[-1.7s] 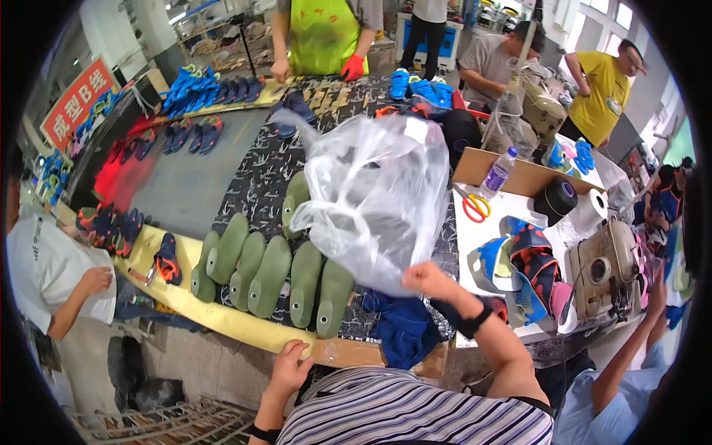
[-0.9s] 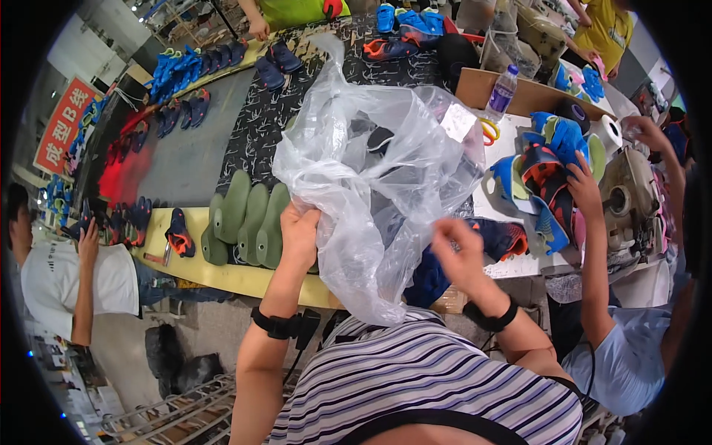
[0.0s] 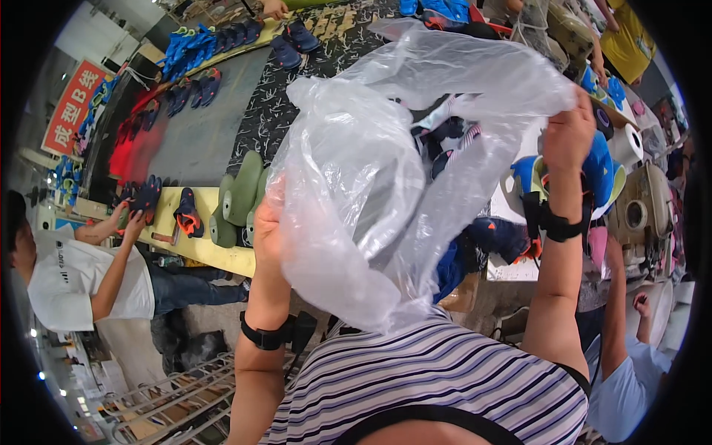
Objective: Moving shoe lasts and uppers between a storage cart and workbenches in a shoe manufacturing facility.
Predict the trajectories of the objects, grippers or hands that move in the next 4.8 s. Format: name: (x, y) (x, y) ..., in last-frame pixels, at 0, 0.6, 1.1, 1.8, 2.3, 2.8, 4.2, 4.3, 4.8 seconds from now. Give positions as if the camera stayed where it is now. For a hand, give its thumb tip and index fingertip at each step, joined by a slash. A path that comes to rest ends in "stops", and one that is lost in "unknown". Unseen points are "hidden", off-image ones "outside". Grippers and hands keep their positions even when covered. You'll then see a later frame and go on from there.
clear plastic bag with white label: (400, 167) (414, 163) (403, 108) (440, 136) (463, 138) (457, 146) stops
pink and navy shoe uppers: (445, 139) (437, 102) (433, 84) hidden hidden hidden hidden hidden hidden
left hand: (308, 203)/(303, 165) (396, 228)/(398, 212) (413, 158)/(409, 145) (383, 228)/(380, 206) (337, 257)/(340, 240) (343, 266)/(356, 255) (487, 409)/(488, 405) (502, 408)/(501, 404) (468, 432)/(464, 426)
right hand: (563, 94)/(559, 81) (441, 189)/(437, 177) (451, 97)/(451, 85) (470, 155)/(470, 147) (494, 208)/(495, 201) (372, 329)/(378, 326) outside outside (516, 430)/(517, 428)

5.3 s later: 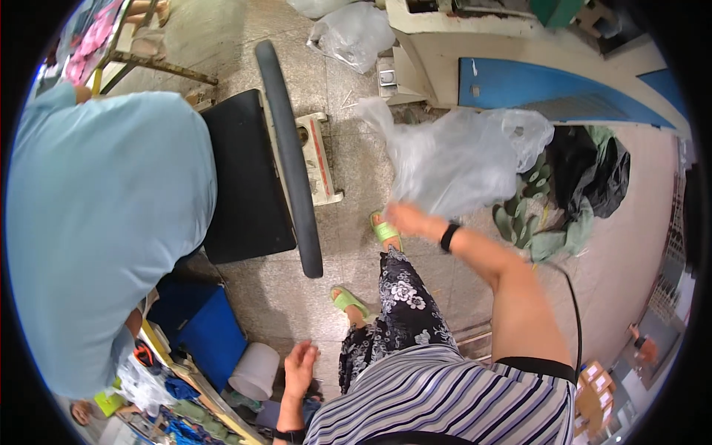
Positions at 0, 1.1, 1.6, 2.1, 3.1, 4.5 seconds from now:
clear plastic bag: (458, 159) (250, 398) (208, 415) (203, 410) (228, 429) (143, 413)
left hand: (313, 350)/(311, 343) (256, 431)/(256, 426) (227, 444)/(221, 432) outside (245, 441)/(232, 435) outside
right hand: (389, 223)/(391, 220) outside outside/(224, 436) (168, 351)/(171, 354) (243, 439)/(247, 435) (115, 384)/(113, 386)

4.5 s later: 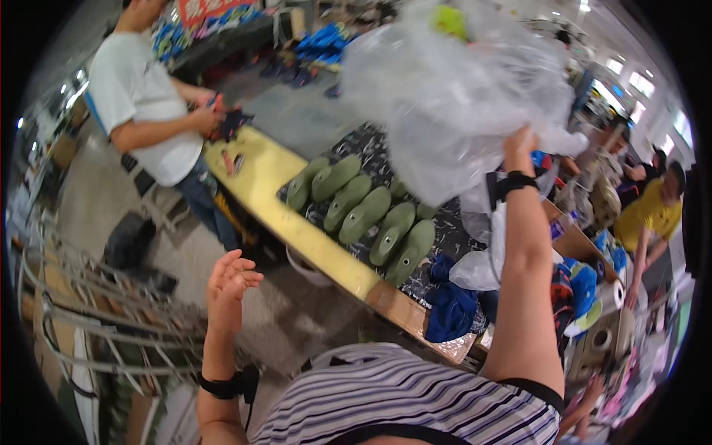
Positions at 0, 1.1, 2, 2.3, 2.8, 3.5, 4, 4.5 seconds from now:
green shoe last: (304, 184) (304, 184) (316, 166) (312, 170) (305, 163) (291, 180) stops
green shoe last: (335, 177) (335, 177) (336, 177) (332, 180) (322, 177) (316, 178) stops
left hand: (237, 274)/(239, 251) (325, 237)/(322, 232) (320, 194)/(310, 188) (316, 200)/(307, 194) (309, 188)/(299, 184) (272, 270)/(256, 254) (140, 406)/(129, 403) unknown
right hand: (522, 149)/(523, 136) (485, 153)/(477, 154) (402, 244)/(416, 241) (396, 250)/(418, 240) (400, 240)/(418, 232) (369, 196)/(364, 189) (281, 297)/(271, 294) (195, 376)/(194, 372)

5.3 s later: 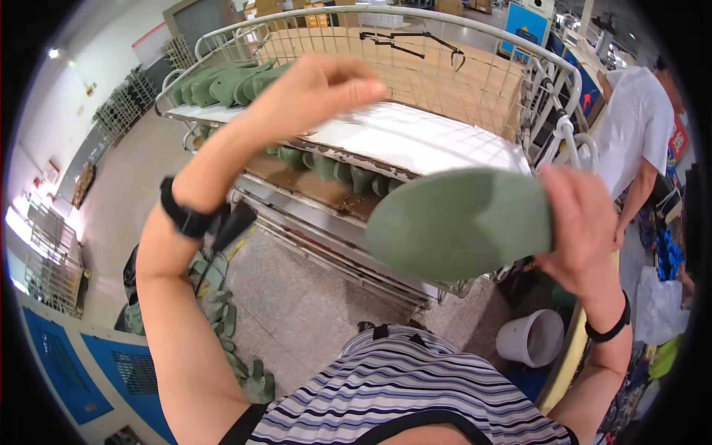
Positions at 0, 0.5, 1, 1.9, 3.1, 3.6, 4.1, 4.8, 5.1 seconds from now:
green shoe last: (462, 222) (607, 296) (587, 357) (620, 360) stops
green shoe last: (308, 78) (339, 86) (232, 59) (612, 378) (617, 400) hidden hidden hidden hidden
green shoe last: hidden hidden hidden hidden hidden (541, 169) (319, 90) (347, 92) (422, 191)
left hand: (385, 101)/(375, 88) (324, 93)/(329, 60) (278, 48)/(257, 26) (609, 365)/(598, 379) (567, 350)/(559, 349) (526, 265)/(524, 264) (294, 83)/(280, 77) (343, 88)/(334, 96) (417, 210)/(419, 169)
right hand: (544, 220)/(547, 168) (609, 319)/(600, 294) (598, 369)/(591, 356) (614, 390)/(602, 381) (615, 393)/(619, 392) (627, 375)/(624, 371) (618, 306)/(609, 298) (581, 200)/(594, 121) (485, 249)/(452, 151)

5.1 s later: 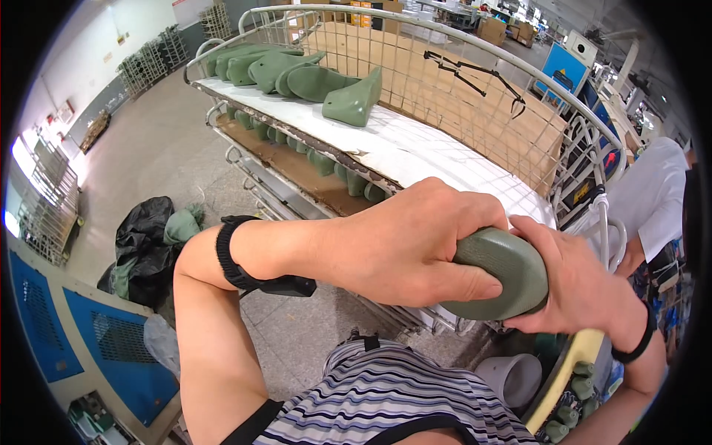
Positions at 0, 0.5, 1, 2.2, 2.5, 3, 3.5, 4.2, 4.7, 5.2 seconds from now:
green shoe last: (495, 273) (550, 167) (622, 349) outside outside outside outside stops
green shoe last: (354, 98) (359, 99) (364, 100) (549, 410) (581, 396) (606, 375) (598, 406) (585, 422) (597, 428) (597, 428)
left hand: (488, 291)/(493, 245) (611, 72)/(570, 97) (361, 91)/(364, 92) (539, 412)/(539, 401) (573, 398)/(572, 389) (598, 378)/(593, 373) (594, 413)/(586, 413) (584, 425)/(591, 419) (579, 434)/(583, 433) (552, 441)/(557, 439)
right hand: (517, 319)/(517, 224) (558, 258)/(603, 179) (602, 378)/(609, 348) outside outside outside outside outside outside outside

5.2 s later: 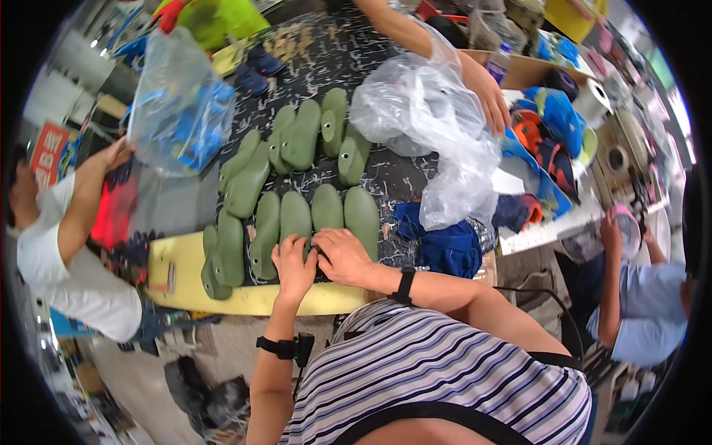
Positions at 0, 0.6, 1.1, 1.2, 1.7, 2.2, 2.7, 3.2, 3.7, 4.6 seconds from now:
clear plastic bag with white label: (434, 128) (434, 128) (389, 85) (401, 60) (398, 55) (309, 72) (313, 105) (307, 52) (323, 53) (275, 280)
pink and navy shoe uppers: hidden hidden hidden hidden (386, 160) (274, 137) (295, 121) (343, 147) (375, 145) (375, 145)
left hand: (314, 253)/(305, 241) (316, 264)/(303, 247) (309, 238)/(296, 222) (311, 212)/(289, 192) (342, 155)/(349, 154) outside outside (250, 7)/(250, 6) (197, 65)/(204, 53) (188, 301)/(194, 288)
right hand: (321, 258)/(317, 242) (414, 162)/(429, 124) (344, 16)/(341, 11) outside (461, 58)/(452, 46) outside outside outside (360, 123)/(363, 114) (310, 212)/(286, 143)

